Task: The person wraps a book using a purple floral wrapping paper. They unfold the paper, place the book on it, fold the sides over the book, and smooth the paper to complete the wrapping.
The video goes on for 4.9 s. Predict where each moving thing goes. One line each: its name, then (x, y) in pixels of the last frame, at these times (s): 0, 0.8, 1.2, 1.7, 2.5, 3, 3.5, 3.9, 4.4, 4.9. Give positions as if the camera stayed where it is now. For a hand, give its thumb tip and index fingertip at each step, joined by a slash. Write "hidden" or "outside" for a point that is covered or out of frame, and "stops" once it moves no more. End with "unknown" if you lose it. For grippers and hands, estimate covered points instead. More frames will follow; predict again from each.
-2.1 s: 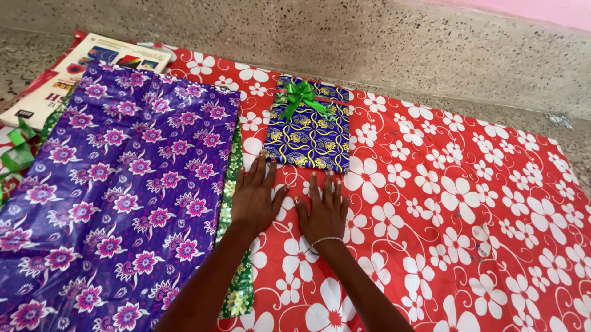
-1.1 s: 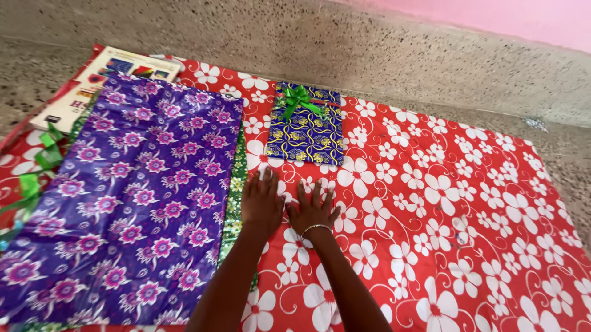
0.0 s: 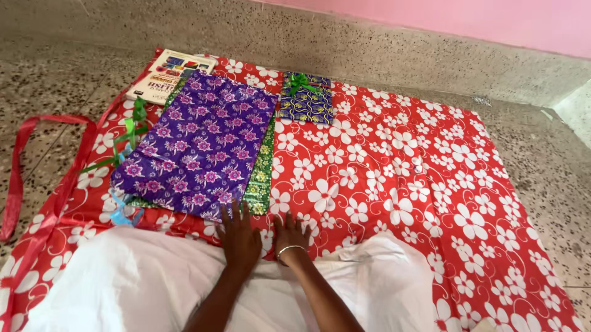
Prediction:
purple floral wrapping paper: (205, 140) (205, 140) (203, 141) (208, 145) (281, 183) (283, 185) (289, 187) (296, 182) (296, 182) (290, 180)
left hand: (256, 230)/(244, 203) (245, 223)/(230, 212) (230, 212)/(225, 206) (227, 208)/(227, 202) (227, 222)/(209, 216) (230, 225)/(229, 224) (245, 223)/(245, 225) (248, 220)/(252, 223) (265, 239)/(263, 223) (244, 224)/(244, 216)
right hand: (277, 237)/(278, 216) (261, 225)/(272, 203) (264, 223)/(269, 201) (257, 202)/(266, 194) (327, 236)/(329, 228) (317, 234)/(339, 217) (251, 268)/(253, 250) (298, 237)/(300, 238) (289, 242)/(288, 241) (307, 237)/(308, 227)

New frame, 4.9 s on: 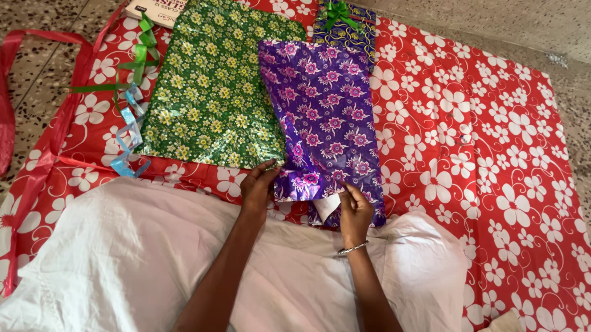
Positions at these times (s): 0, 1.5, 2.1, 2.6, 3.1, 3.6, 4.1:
purple floral wrapping paper: (323, 127) (351, 150) (320, 133) (330, 128) stops
green floral wrapping paper: (220, 83) (220, 83) (204, 64) (210, 34) (219, 24) (228, 24) (228, 24)
left hand: (276, 170)/(275, 162) (254, 153)/(242, 156) (239, 147)/(229, 124) (241, 113)/(230, 91) (249, 99)/(239, 77) (261, 136)/(253, 129) (254, 130)/(245, 131)
right hand: (340, 190)/(341, 181) (404, 205)/(425, 214) (295, 190)/(312, 165) (293, 195)/(305, 173) (293, 193)/(304, 173) (305, 179)/(321, 161) (343, 185)/(365, 168)

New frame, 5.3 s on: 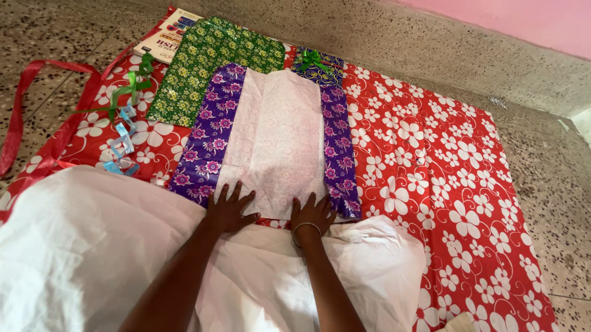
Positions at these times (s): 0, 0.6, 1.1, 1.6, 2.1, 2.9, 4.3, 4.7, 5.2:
left hand: (258, 218)/(253, 191) (265, 214)/(253, 193) (255, 194)/(241, 179) (237, 179)/(214, 161) (220, 176)/(203, 148) (170, 140)/(164, 116) (234, 189)/(214, 155) (252, 189)/(243, 155) (249, 197)/(243, 161)
right hand: (296, 200)/(315, 194) (288, 201)/(314, 190) (298, 197)/(317, 187) (330, 201)/(353, 193) (353, 202)/(375, 202) (342, 197)/(356, 198) (358, 205)/(377, 197) (289, 198)/(304, 176) (338, 190)/(365, 184)

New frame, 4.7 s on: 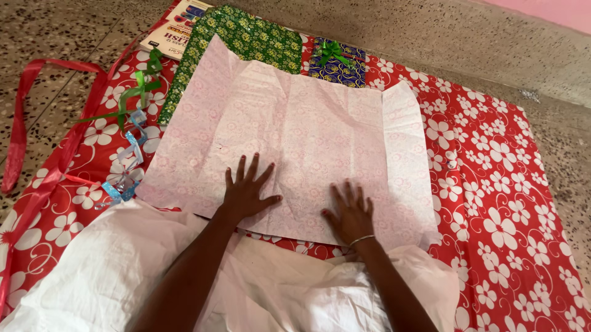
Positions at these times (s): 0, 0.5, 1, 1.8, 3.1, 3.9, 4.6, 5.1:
purple floral wrapping paper: (295, 152) (298, 155) (297, 147) (306, 135) (308, 152) (304, 136) (289, 117) (289, 113)
English sample papers book: (177, 30) (177, 30) (177, 30) (177, 30) (177, 30) (177, 30) (177, 12) outside
left hand: (281, 200)/(271, 163) (278, 209)/(271, 168) (282, 211)/(275, 173) (296, 183)/(288, 153) (268, 153)/(248, 128) (193, 69)/(185, 69) (179, 43)/(180, 49) (159, 12)/(146, 9)
right hand: (321, 210)/(335, 186) (370, 201)/(397, 194) (308, 220)/(323, 197) (301, 193)/(313, 173) (274, 166)/(289, 152) (210, 93)/(219, 86) (206, 84)/(215, 74) (208, 86)/(210, 66)

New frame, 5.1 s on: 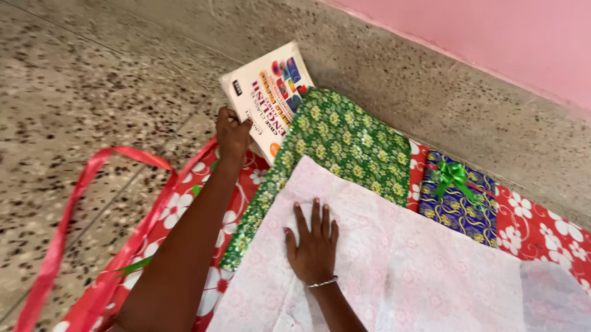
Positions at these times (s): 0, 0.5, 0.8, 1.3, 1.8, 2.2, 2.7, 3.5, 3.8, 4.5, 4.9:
purple floral wrapping paper: (388, 281) (398, 306) outside stops
English sample papers book: (271, 97) (261, 93) (296, 202) outside outside outside outside outside outside outside outside
left hand: (253, 119)/(240, 115) (224, 145)/(215, 135) (276, 245)/(258, 224) outside outside outside outside outside outside outside outside
right hand: (289, 229)/(299, 203) (293, 218)/(305, 200) (398, 238)/(333, 222) outside outside outside outside outside outside outside outside

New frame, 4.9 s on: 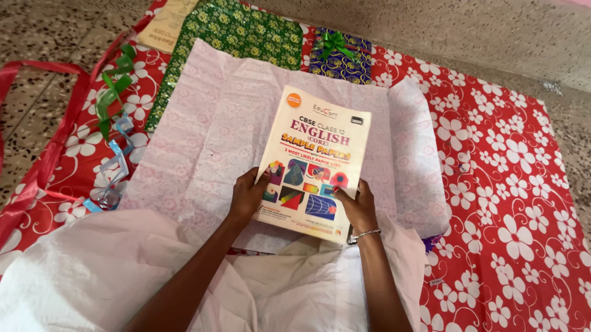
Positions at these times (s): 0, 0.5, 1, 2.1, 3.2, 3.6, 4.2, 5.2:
English sample papers book: (312, 164) (311, 158) (313, 157) (320, 153) (317, 149) (318, 148) (324, 153) (323, 153)
left hand: (268, 170)/(272, 177) (275, 171)/(276, 162) (292, 202)/(283, 172) (293, 212)/(290, 186) (297, 211)/(293, 180) (303, 219)/(294, 182) (296, 226)/(292, 193) (304, 240)/(289, 194)
right hand: (337, 187)/(345, 179) (339, 181)/(348, 173) (334, 193)/(346, 178) (322, 207)/(330, 199) (317, 219)/(331, 192) (317, 218)/(330, 191) (321, 211)/(341, 196) (336, 210)/(359, 195)

